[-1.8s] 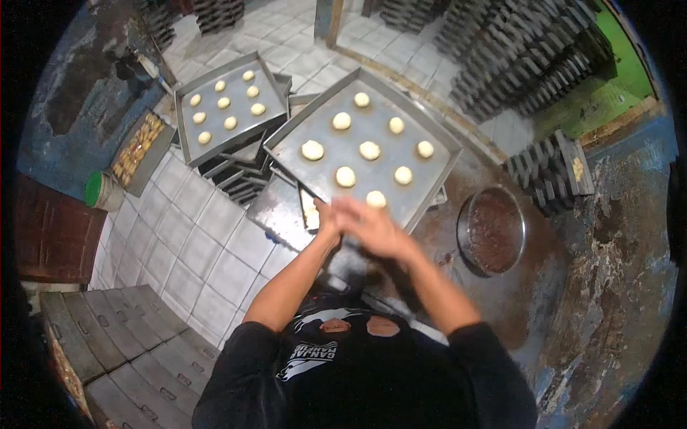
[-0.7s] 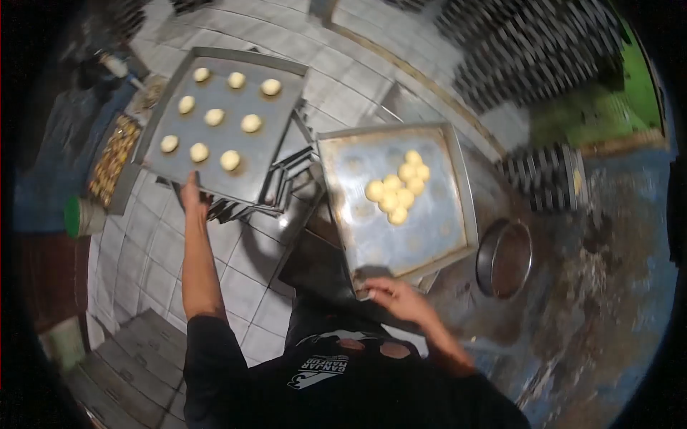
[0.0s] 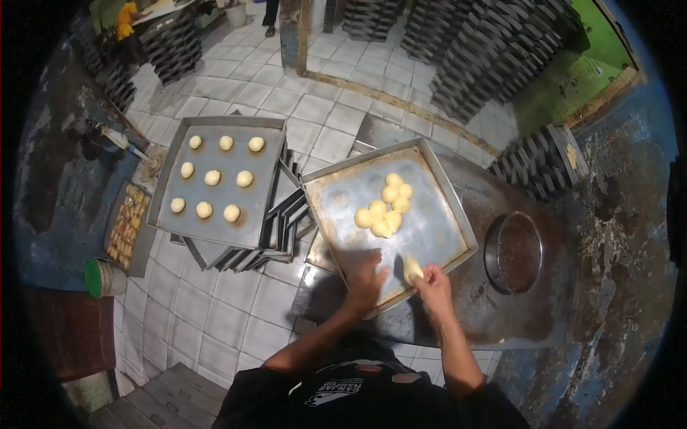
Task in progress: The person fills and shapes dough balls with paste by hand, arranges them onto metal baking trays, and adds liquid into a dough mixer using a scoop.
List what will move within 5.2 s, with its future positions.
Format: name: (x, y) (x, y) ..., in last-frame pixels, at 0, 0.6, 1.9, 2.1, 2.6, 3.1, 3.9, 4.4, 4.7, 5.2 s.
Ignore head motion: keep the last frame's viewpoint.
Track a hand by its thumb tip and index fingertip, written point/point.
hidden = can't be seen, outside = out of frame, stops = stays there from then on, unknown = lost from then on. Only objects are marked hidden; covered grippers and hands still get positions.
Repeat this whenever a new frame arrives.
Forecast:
metal spoon: hidden (484, 294) (484, 294) (497, 297) (505, 277) (488, 306) (482, 304) stops
pale dough ball: (412, 269) (480, 367) (481, 331) (482, 321) (495, 282) (479, 291) (511, 353) (475, 345) (392, 284) (365, 275)
left hand: (383, 267)/(379, 255) (484, 352)/(483, 356) (490, 335)/(484, 325) (490, 326)/(482, 310) (504, 287)/(500, 276) (484, 296)/(481, 287) (524, 356)/(525, 342) (479, 351)/(474, 331) (399, 326)/(374, 313) (340, 337)/(331, 326)
right hand: (412, 279)/(418, 279) (489, 372)/(487, 364) (496, 304)/(496, 300) (516, 306)/(511, 306) (523, 281)/(521, 285) (507, 324)/(508, 316) (517, 351)/(514, 346) (478, 354)/(476, 343) (391, 295)/(388, 281) (356, 277)/(346, 266)

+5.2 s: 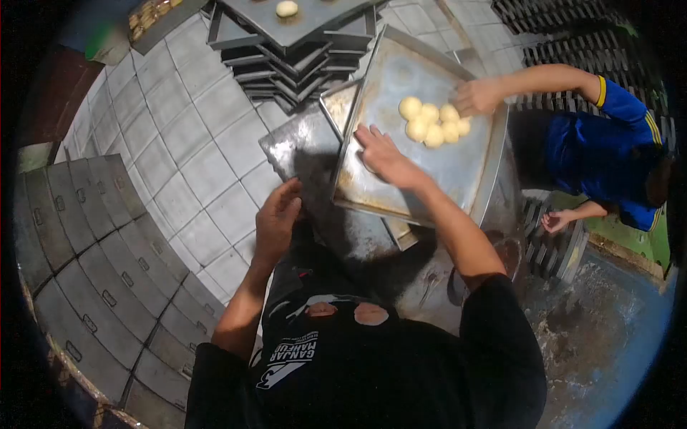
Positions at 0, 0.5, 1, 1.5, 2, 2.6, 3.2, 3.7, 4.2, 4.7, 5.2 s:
metal spoon: (430, 291) (430, 291) (430, 291) (430, 291) (462, 298) (481, 274) (435, 306) stops
pale dough ball: (410, 107) (440, 116) (429, 322) (384, 345) (439, 299) (478, 265) (431, 323) (418, 348) (408, 339) (409, 135) (385, 105)
left hand: (296, 200)/(295, 180) (379, 215)/(381, 196) (438, 333)/(429, 332) (388, 352)/(394, 343) (446, 317)/(455, 304) (485, 278)/(493, 265) (430, 339)/(442, 324) (431, 367)/(440, 353) (421, 345)/(427, 330) (365, 195)/(355, 161) (298, 155)/(297, 133)
right hand: (363, 152)/(359, 135) (453, 140)/(467, 117) (427, 341)/(433, 331) (410, 363)/(409, 358) (459, 314)/(459, 308) (484, 296)/(481, 290) (446, 341)/(458, 330) (428, 362)/(431, 356) (410, 359)/(425, 349) (407, 136)/(423, 125) (386, 92)/(385, 79)

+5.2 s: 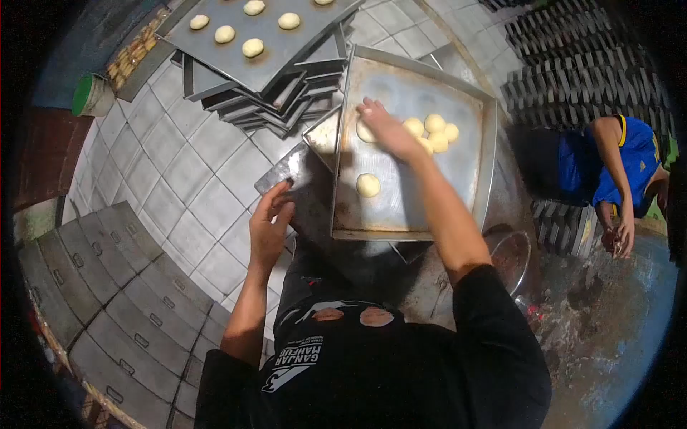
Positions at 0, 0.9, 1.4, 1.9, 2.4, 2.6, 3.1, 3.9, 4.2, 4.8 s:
metal spoon: (449, 309) (449, 309) (449, 309) (456, 295) (474, 273) (475, 278) (444, 293) stops
pale dough ball: (412, 128) (430, 319) (393, 331) (441, 291) (466, 268) (468, 271) (447, 309) (429, 360) (426, 347) (412, 197)
left hand: (289, 205)/(284, 183) (450, 344)/(440, 347) (402, 346)/(408, 339) (453, 311)/(464, 298) (478, 286)/(485, 274) (480, 289)/(486, 276) (450, 334)/(462, 319) (439, 380)/(451, 361) (441, 357)/(441, 344) (376, 246)/(374, 223)
right hand: (364, 120)/(362, 105) (434, 350)/(436, 342) (419, 351)/(420, 347) (456, 314)/(455, 311) (490, 295)/(485, 293) (492, 309)/(490, 302) (460, 331)/(465, 323) (442, 377)/(442, 372) (430, 372)/(449, 365) (415, 208)/(423, 189)

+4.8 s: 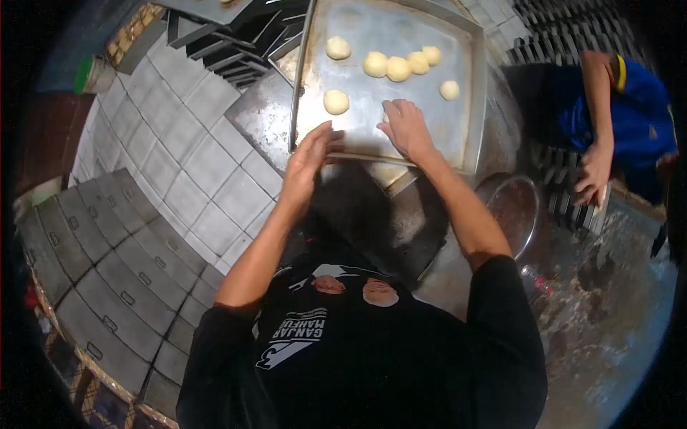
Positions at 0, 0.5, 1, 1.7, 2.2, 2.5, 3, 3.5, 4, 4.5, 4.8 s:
metal spoon: (439, 247) (439, 247) (439, 247) (439, 247) (436, 243) (476, 232) (467, 233) (435, 251) stops
pale dough ball: (398, 69) (397, 67) (402, 191) (398, 282) (422, 248) (457, 218) (470, 217) (432, 270) (422, 300) (387, 299) (374, 284)
left hand: (324, 142)/(330, 125) (344, 139)/(347, 116) (399, 203)/(406, 194) (393, 301)/(394, 289) (439, 286)/(449, 266) (479, 248)/(492, 228) (488, 239)/(494, 222) (439, 303)/(456, 289) (445, 339)/(443, 326) (396, 323)/(405, 312) (388, 313)/(378, 303)
right hand: (387, 120)/(395, 100) (396, 73)/(389, 71) (403, 228)/(413, 211) (412, 323)/(415, 317) (437, 274)/(437, 268) (491, 247)/(491, 241) (476, 263)/(478, 256) (454, 300)/(457, 291) (440, 342)/(457, 338) (403, 331)/(411, 323) (429, 328)/(429, 319)

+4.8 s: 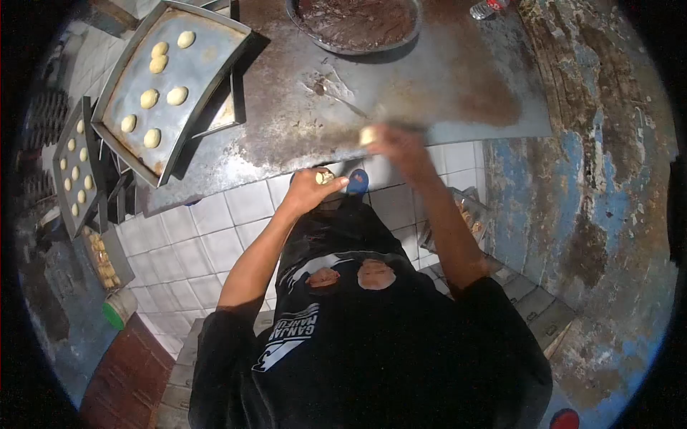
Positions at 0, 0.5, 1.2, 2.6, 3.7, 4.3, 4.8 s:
pale dough ball: (324, 177) (370, 160) (262, 148) (195, 157) (110, 115) (115, 110) (115, 110)
pale dough ball: (158, 64) (158, 64) (158, 64) (158, 64) (158, 64) (132, 100) (261, 142)
left hand: (341, 183)/(330, 186) (382, 146)/(361, 116) (228, 136)/(246, 110) (179, 166)/(173, 160) (121, 227)/(122, 223) (108, 162)/(107, 155) (232, 133)/(257, 139)
right hand: (373, 146)/(368, 139) (415, 126)/(413, 104) (253, 149)/(254, 135) (176, 124)/(167, 148) (104, 129)/(99, 122) (122, 106)/(127, 96) (261, 160)/(259, 148)

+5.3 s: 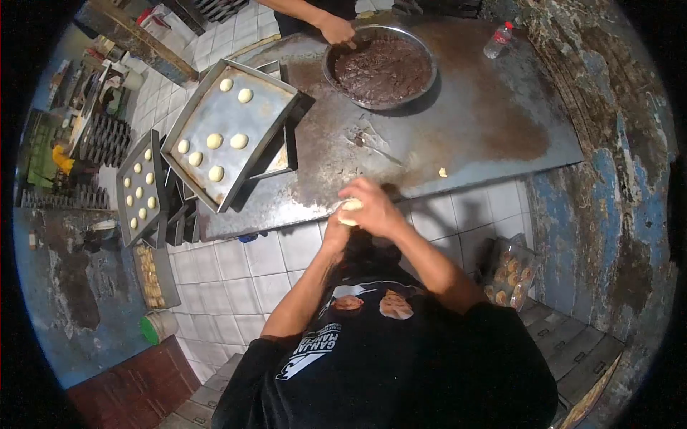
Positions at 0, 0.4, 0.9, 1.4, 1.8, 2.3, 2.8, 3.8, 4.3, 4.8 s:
metal spoon: (374, 148) (350, 136) (352, 83) (339, 86) (376, 138) (369, 146) (369, 146) (369, 146) hidden hidden
pale dough ball: (349, 211) (309, 131) (302, 88) (323, 82) (341, 136) (377, 175) (346, 192) (251, 110) (255, 118) (217, 119)
pale dough ball: (214, 140) (214, 140) (214, 140) (214, 140) (214, 140) (214, 140) (214, 140) (214, 140) (214, 140) (229, 173)
left hand: (356, 213)/(356, 202) (320, 137)/(316, 121) (315, 90)/(304, 80) (333, 84)/(316, 73) (351, 146)/(342, 128) (394, 163)/(394, 161) (367, 185)/(361, 174) (204, 147)/(206, 141) (198, 189)/(200, 184) (200, 178)/(204, 174)
right hand: (346, 207)/(344, 195) (355, 141)/(357, 142) (347, 76)/(348, 77) (342, 89)/(339, 81) (380, 140)/(378, 128) (402, 175)/(401, 160) (379, 172)/(373, 154) (242, 115)/(239, 104) (245, 125)/(238, 118) (209, 171)/(210, 165)

